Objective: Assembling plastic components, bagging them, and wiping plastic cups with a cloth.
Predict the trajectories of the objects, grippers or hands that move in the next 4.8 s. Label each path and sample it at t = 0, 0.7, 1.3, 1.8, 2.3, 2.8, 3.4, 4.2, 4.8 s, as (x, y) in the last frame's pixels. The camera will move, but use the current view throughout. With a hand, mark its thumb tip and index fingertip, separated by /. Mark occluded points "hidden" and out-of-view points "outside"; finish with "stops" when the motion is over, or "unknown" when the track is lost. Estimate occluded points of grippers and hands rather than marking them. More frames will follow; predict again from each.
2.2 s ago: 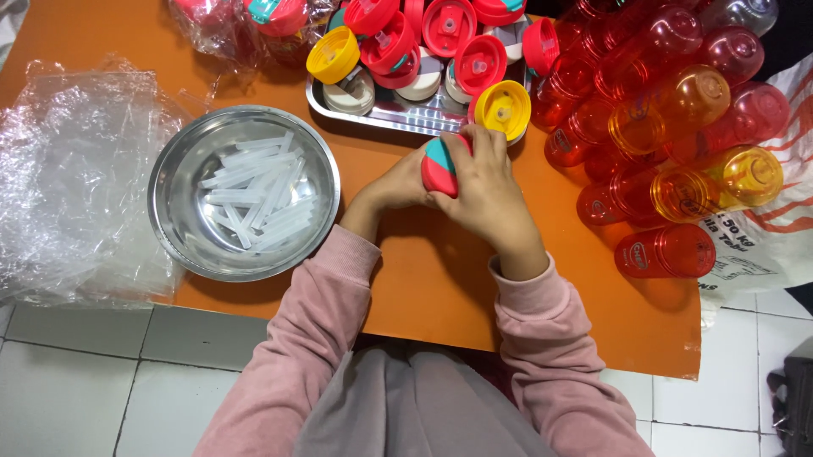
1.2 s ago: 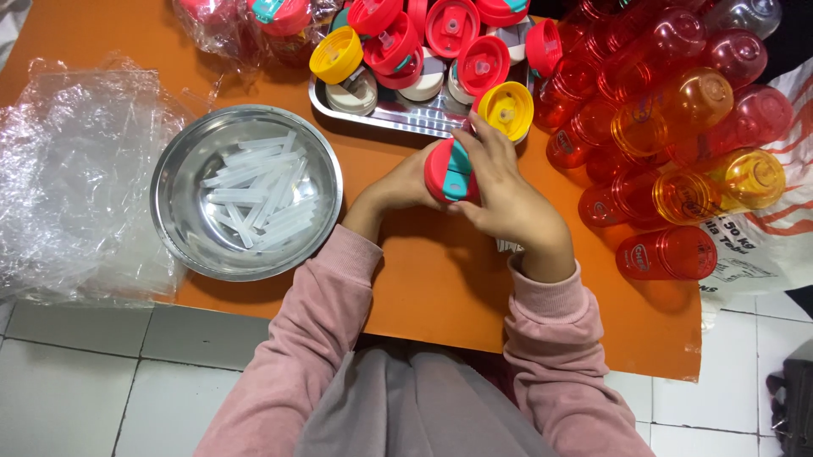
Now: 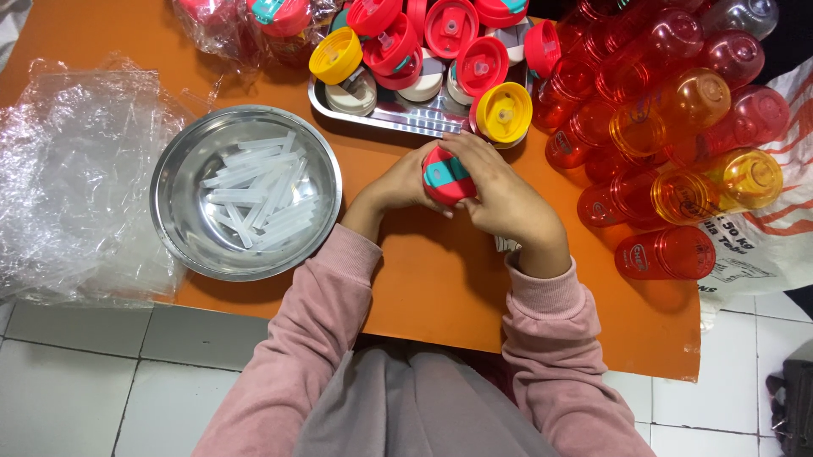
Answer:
clear plastic bag: hidden hidden hidden hidden hidden hidden (58, 195) (31, 204) (239, 147)
left hand: (453, 218)/(460, 155) (457, 219)/(459, 159) (455, 207)/(459, 158) (452, 201)/(451, 150) (452, 202)/(449, 151) (375, 303)/(378, 274) (136, 212)/(68, 183) (136, 218)/(92, 192) (190, 179)/(117, 140)
right hand: (457, 208)/(439, 145) (439, 213)/(443, 129) (424, 184)/(454, 136) (422, 176)/(462, 136) (418, 177)/(460, 136) (357, 187)/(408, 118) (154, 218)/(140, 194) (93, 211)/(74, 165) (328, 135)/(313, 111)

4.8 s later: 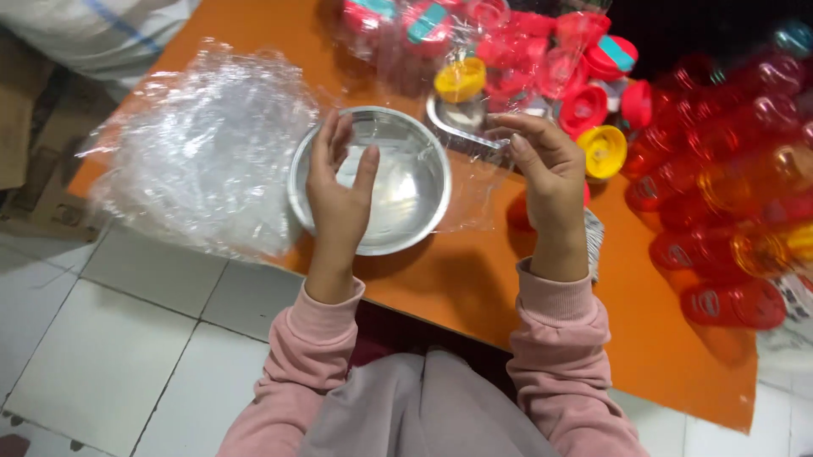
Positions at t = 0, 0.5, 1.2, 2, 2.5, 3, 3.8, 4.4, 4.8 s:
red plastic tumbler with red and teal lid: (533, 207) (533, 207) (533, 207) (533, 207) (533, 207) (543, 191) (556, 196) (686, 152) (646, 147)
clear plastic bag: (432, 133) (548, 146) (562, 156) (593, 137) (534, 130) (528, 124) (546, 127) (543, 150) (540, 158)
left hand: (379, 152)/(335, 112) (505, 122)/(494, 95) (502, 133)/(499, 112) (579, 229)/(572, 143) (518, 149)/(523, 133) (515, 140)/(521, 137) (522, 151)/(531, 145) (533, 166)/(539, 152) (538, 168)/(543, 154)
right hand: (513, 136)/(501, 115) (582, 174)/(581, 152) (635, 140)/(678, 105) (637, 139)/(638, 138) (628, 153)/(629, 142) (528, 209)/(562, 159) (565, 221)/(569, 158) (681, 189)/(771, 143) (648, 189)/(722, 132)

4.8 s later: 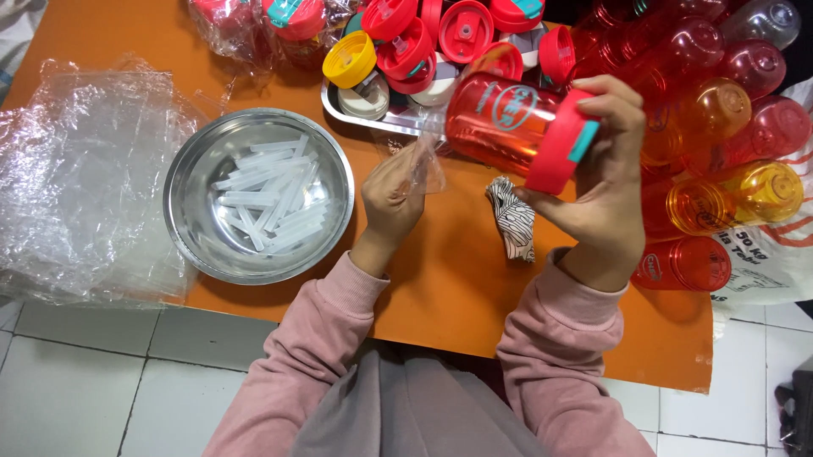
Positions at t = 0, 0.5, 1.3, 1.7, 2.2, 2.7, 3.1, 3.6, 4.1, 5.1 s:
red plastic tumbler with red and teal lid: (521, 128) (486, 151) (493, 148) (497, 150) (490, 147) (470, 158) (461, 165) (430, 155) (433, 152) (433, 166)
clear plastic bag: (424, 150) (427, 150) (431, 156) (432, 154) (436, 152) (434, 152) (424, 158) (435, 157) (435, 173) (436, 183)
left hand: (424, 162)/(428, 145) (448, 171)/(421, 137) (441, 203)/(431, 144) (431, 202)/(433, 145) (457, 191)/(433, 136) (457, 191)/(433, 139) (461, 202)/(440, 141) (449, 191)/(407, 128) (429, 172)/(420, 131) (423, 167)/(414, 118)
right hand: (515, 186)/(581, 108) (486, 199)/(523, 116) (495, 196)/(531, 106) (507, 180)/(548, 97) (480, 185)/(526, 99) (458, 204)/(487, 118) (439, 208)/(457, 124) (491, 168)/(533, 91) (440, 174)/(455, 97) (454, 158)/(450, 128)

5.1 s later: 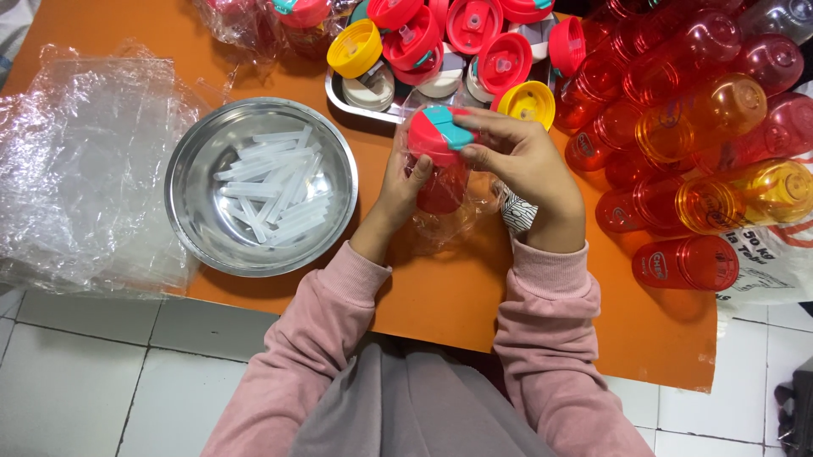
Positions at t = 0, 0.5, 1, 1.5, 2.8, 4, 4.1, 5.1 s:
red plastic tumbler with red and teal lid: (440, 157) (444, 181) (435, 175) (427, 166) (459, 163) (467, 176) stops
clear plastic bag: (442, 175) (442, 168) (435, 157) (427, 156) (466, 166) (472, 178) (475, 179) (479, 179)
left hand: (428, 159)/(420, 108) (422, 146)/(421, 112) (413, 167)/(409, 133) (404, 218)/(363, 128) (457, 161)/(450, 137) (473, 229)/(454, 122) (472, 228)/(460, 124) (464, 230)/(475, 134)
right hand: (461, 150)/(458, 119) (459, 137)/(449, 128) (464, 140)/(456, 123) (449, 214)/(448, 130) (507, 156)/(491, 145) (499, 183)/(489, 171) (499, 190)/(482, 172) (477, 208)/(493, 167)

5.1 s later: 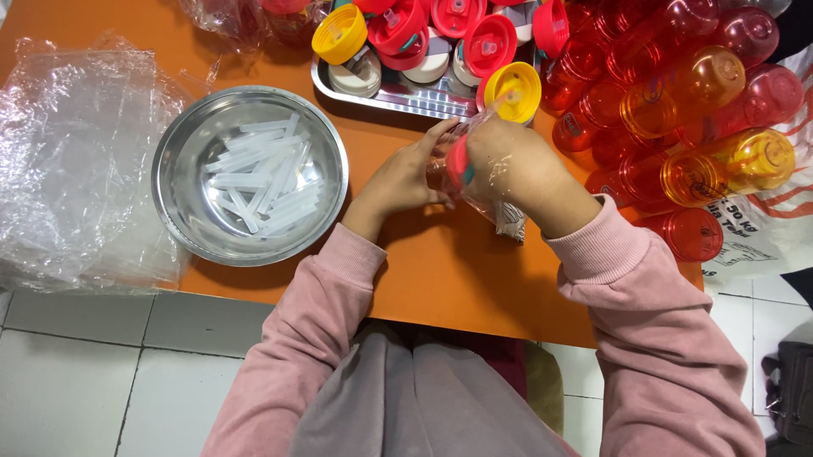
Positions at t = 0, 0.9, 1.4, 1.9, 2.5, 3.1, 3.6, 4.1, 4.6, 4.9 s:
left hand: (451, 216)/(458, 120) (453, 205)/(446, 115) (438, 170)/(449, 117) (443, 162)/(449, 122) (434, 146)/(448, 125) (427, 134)/(448, 120) (426, 138)/(437, 114) (427, 140)/(422, 138) (432, 159)/(420, 132) (412, 137)/(403, 138)
right hand: (464, 194)/(478, 153) (536, 122)/(515, 107) (491, 211)/(508, 131) (433, 198)/(478, 129) (449, 192)/(472, 134) (439, 194)/(487, 126) (483, 170)/(487, 133) (488, 162)/(495, 155) (515, 166)/(520, 139) (525, 157)/(521, 158)

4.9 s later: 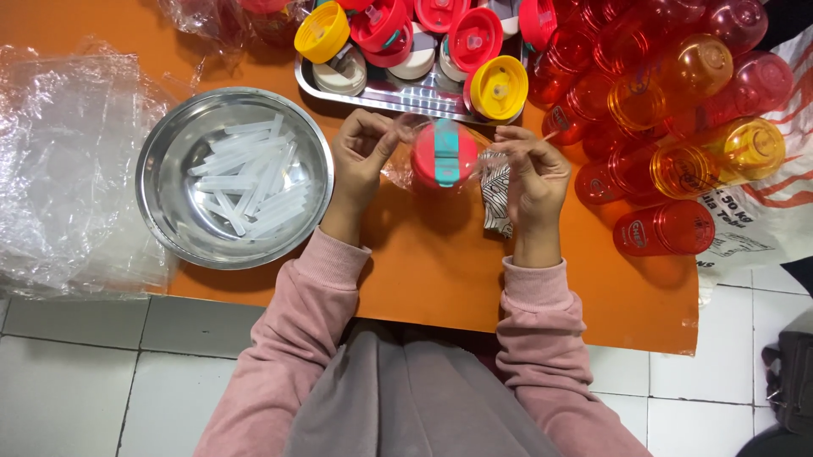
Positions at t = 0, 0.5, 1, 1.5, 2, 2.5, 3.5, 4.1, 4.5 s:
left hand: (400, 134)/(391, 135) (415, 152)/(405, 155) (414, 150)/(401, 164) (406, 137)/(404, 142) (391, 128)/(392, 142) (387, 124)/(390, 139) (392, 112)/(387, 132) (389, 131)/(387, 144) (391, 129)/(382, 147)
right hand: (517, 152)/(513, 153) (514, 159)/(499, 163) (509, 148)/(495, 158) (503, 154)/(502, 164) (511, 157)/(514, 161) (505, 149)/(508, 154) (514, 131)/(496, 152) (494, 142)/(489, 159) (486, 152)/(485, 175)

